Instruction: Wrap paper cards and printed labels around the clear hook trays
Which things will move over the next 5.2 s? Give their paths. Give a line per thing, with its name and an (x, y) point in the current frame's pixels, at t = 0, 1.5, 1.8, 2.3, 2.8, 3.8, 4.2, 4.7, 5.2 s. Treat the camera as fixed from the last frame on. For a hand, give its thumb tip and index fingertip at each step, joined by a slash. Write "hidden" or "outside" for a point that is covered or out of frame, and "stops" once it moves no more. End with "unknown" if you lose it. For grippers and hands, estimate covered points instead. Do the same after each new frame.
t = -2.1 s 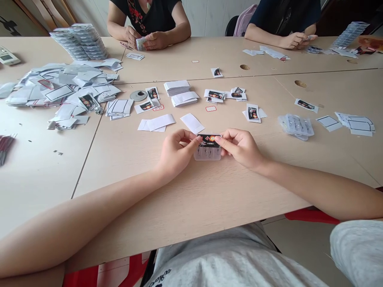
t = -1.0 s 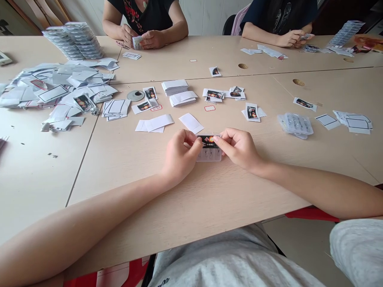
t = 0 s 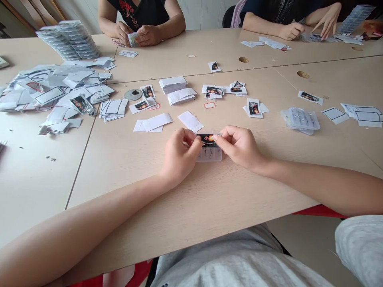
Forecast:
clear plastic hook tray: (209, 150) (210, 156) (209, 159) (211, 154) (217, 158) (193, 60) (187, 44) hidden hidden
black printed label: (208, 140) (207, 145) (207, 146) (209, 140) (216, 146) (197, 59) (192, 44) hidden hidden
clear plastic hook tray: (303, 119) (303, 119) (303, 119) (303, 119) (303, 119) (303, 119) (303, 119) (289, 111) (275, 100)
left hand: (200, 139)/(195, 144) (206, 134)/(208, 147) (206, 136)/(209, 148) (209, 144)/(201, 150) (214, 153)/(208, 152) (191, 137)/(200, 136) (196, 136)/(202, 136) (195, 137)/(202, 138) (197, 138)/(205, 140)
right hand: (214, 138)/(226, 147) (209, 133)/(206, 144) (208, 135)/(202, 151) (211, 151)/(206, 148) (222, 131)/(218, 150) (205, 59)/(199, 62) (286, 124)/(278, 96) (282, 122)/(281, 96) (262, 113)/(268, 85)

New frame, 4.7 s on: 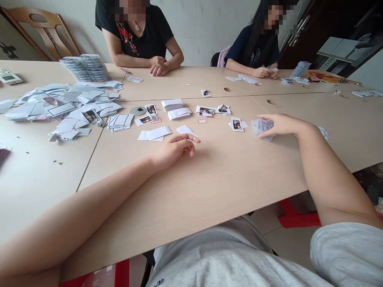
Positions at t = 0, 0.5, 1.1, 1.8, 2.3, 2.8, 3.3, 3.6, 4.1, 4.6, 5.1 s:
clear plastic hook tray: (264, 127) (252, 118) (198, 164) (199, 164) (200, 166) (195, 165) (197, 165) stops
black printed label: (237, 124) (237, 124) (237, 124) (237, 123) (237, 118) (202, 143) (203, 146) (205, 145) (205, 144) (213, 144) (217, 138)
left hand: (193, 143)/(198, 145) (195, 144)/(200, 147) (203, 166)/(205, 161) (203, 165)/(205, 161) (205, 168)/(207, 162) (209, 159)/(202, 163) (206, 155)/(204, 162) (206, 155)/(204, 161) (206, 156)/(205, 161) (203, 153)/(204, 158) (200, 153)/(203, 159)
right hand: (260, 135)/(258, 116) (244, 128)/(246, 108) (234, 130)/(238, 121) (238, 127)/(234, 128) (240, 121)/(235, 122) (211, 156)/(206, 156) (210, 158)/(204, 155) (209, 160)/(205, 155) (211, 154)/(212, 156) (217, 141)/(218, 145) (224, 131)/(224, 136)

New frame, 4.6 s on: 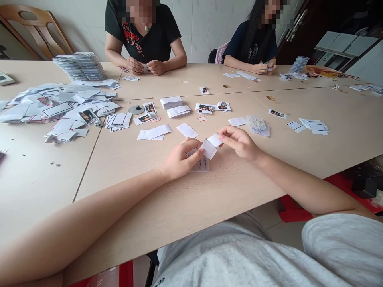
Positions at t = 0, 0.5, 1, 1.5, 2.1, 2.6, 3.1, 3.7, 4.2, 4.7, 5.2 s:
black printed label: (215, 140) (219, 134) (222, 132) (224, 126) (224, 121) (226, 124) (216, 142) (212, 144) (210, 148) (208, 142) (209, 142)
white label backing paper: (208, 149) (207, 149) (208, 147) (204, 138) (179, 119) stops
left hand: (204, 150)/(205, 156) (202, 150)/(204, 157) (202, 151)/(204, 157) (198, 140)/(201, 148) (204, 158)/(205, 155) (213, 173)/(218, 157) (210, 155)/(200, 154) (203, 149)/(200, 154) (204, 148)/(200, 152) (201, 145)/(197, 150) (210, 163)/(199, 150)
right hand: (218, 138)/(220, 142) (225, 127)/(225, 133) (227, 123)/(230, 129) (230, 120)/(228, 124) (231, 118)/(229, 122) (231, 122)/(228, 128) (213, 146)/(215, 132) (216, 150)/(211, 139) (217, 152)/(212, 145) (215, 143)/(217, 147) (216, 140)/(222, 147)

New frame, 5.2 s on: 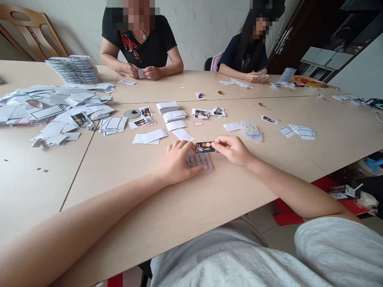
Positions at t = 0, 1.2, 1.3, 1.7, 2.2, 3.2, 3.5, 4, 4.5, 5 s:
clear plastic hook tray: (199, 161) (199, 157) (198, 156) (200, 156) (201, 155) (203, 157) (202, 155) (201, 154) (202, 157) (203, 159)
black printed label: (205, 147) (211, 141) (209, 144) (208, 146) (208, 143) (205, 147) (202, 149) (202, 148) (203, 150) (203, 152)
left hand: (207, 168)/(195, 155) (202, 169)/(195, 145) (201, 167)/(196, 144) (201, 167)/(197, 144) (203, 169)/(196, 146) (201, 150)/(194, 155) (193, 151)/(192, 154) (198, 145)/(192, 152) (199, 149)/(191, 156) (197, 150)/(192, 157)
right hand: (212, 145)/(218, 152) (210, 145)/(211, 148) (209, 147)/(210, 151) (207, 148)/(208, 153) (209, 145)/(211, 151) (207, 152)/(214, 157) (208, 149)/(213, 156) (208, 148)/(213, 156) (209, 148)/(217, 156) (208, 149)/(219, 157)

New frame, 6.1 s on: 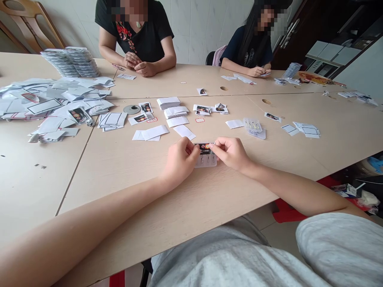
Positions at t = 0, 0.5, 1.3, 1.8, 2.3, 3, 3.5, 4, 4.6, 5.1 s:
clear plastic hook tray: (205, 157) (206, 154) (211, 153) (210, 151) (207, 149) (208, 153) (208, 160) (208, 174) (207, 158) (205, 106)
black printed label: (204, 149) (205, 146) (209, 144) (208, 143) (206, 141) (209, 145) (211, 152) (211, 165) (207, 148) (212, 104)
left hand: (198, 147)/(193, 154) (198, 143)/(190, 152) (199, 140)/(198, 155) (206, 151)/(209, 151) (202, 147)/(203, 151) (204, 149)/(208, 148) (206, 156)/(209, 154) (207, 152)/(198, 166) (207, 150)/(203, 153) (195, 137)/(190, 134)
right hand: (209, 146)/(223, 155) (212, 143)/(229, 152) (218, 140)/(234, 150) (217, 140)/(234, 149) (214, 141)/(221, 156) (219, 135)/(223, 159) (211, 147)/(221, 161) (209, 158)/(221, 167) (208, 151)/(207, 151) (214, 119)/(215, 121)

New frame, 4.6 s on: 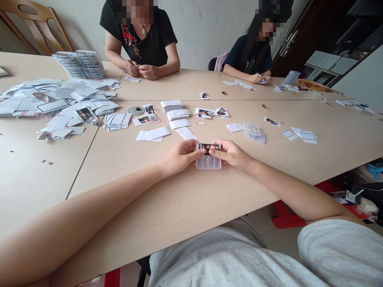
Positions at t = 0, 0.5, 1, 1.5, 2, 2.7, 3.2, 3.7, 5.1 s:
clear plastic hook tray: (208, 158) (208, 109) (212, 86) stops
black printed label: (209, 149) (214, 107) (211, 86) stops
clear plastic hook tray: (253, 130) (253, 130) (253, 130) (253, 130) (250, 129) (202, 178) (200, 166) (200, 161) (199, 160)
left hand: (208, 150)/(204, 153) (197, 138)/(192, 135) (204, 167)/(207, 167) (204, 169)/(209, 168) (204, 168)/(208, 168) (204, 168)/(212, 153) (196, 157)/(200, 152) (203, 152)/(200, 147) (177, 137)/(179, 133)
right hand: (209, 152)/(208, 153) (216, 121)/(216, 124) (220, 128)/(219, 127) (252, 138)/(254, 119) (247, 136)/(247, 122) (225, 161)/(207, 151) (213, 167)/(204, 148) (213, 152)/(208, 139) (208, 119)/(205, 115)

